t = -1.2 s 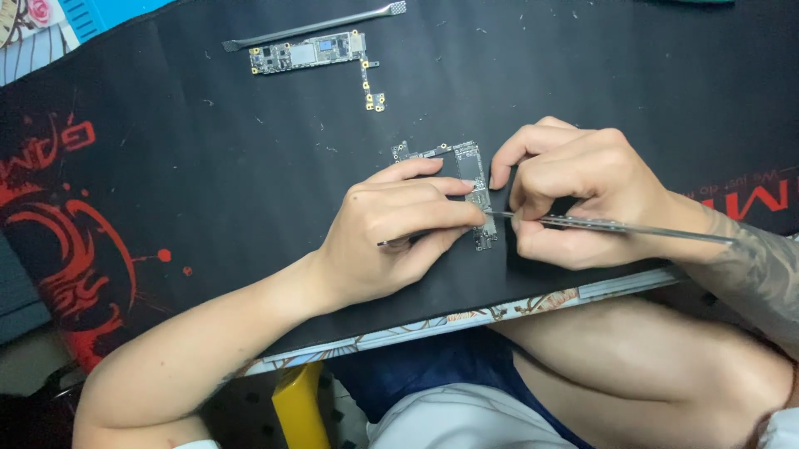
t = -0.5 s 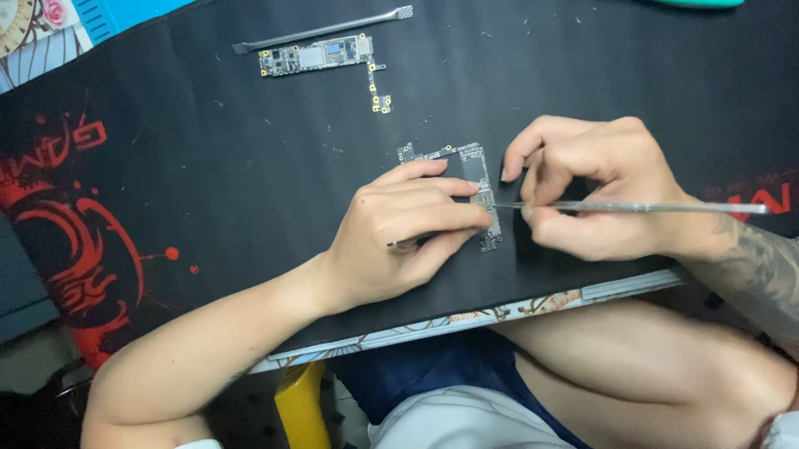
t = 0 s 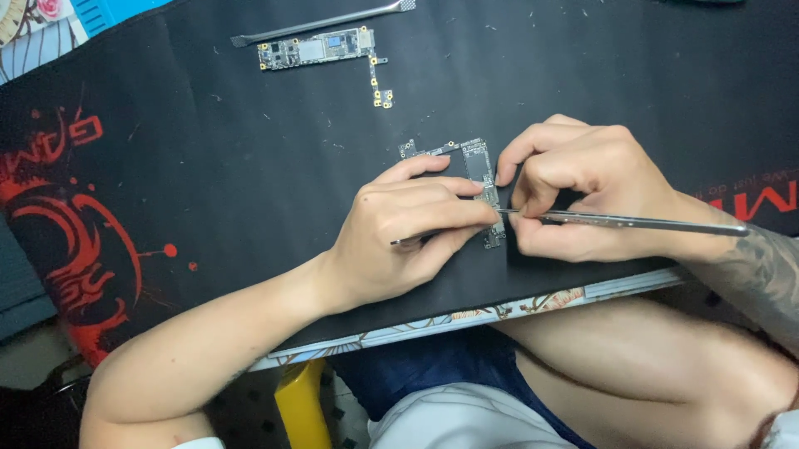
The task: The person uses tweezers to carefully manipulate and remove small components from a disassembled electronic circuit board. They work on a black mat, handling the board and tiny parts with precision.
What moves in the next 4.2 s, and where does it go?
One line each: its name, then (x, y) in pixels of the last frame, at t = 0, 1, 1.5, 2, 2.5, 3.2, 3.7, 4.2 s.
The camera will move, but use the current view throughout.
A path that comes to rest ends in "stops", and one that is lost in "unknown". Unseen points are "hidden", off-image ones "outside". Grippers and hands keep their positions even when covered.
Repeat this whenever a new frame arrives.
perforated metal tweezers: (622, 222) (637, 215) (632, 220) (632, 223) (633, 225) (633, 225) (632, 217) (631, 226)

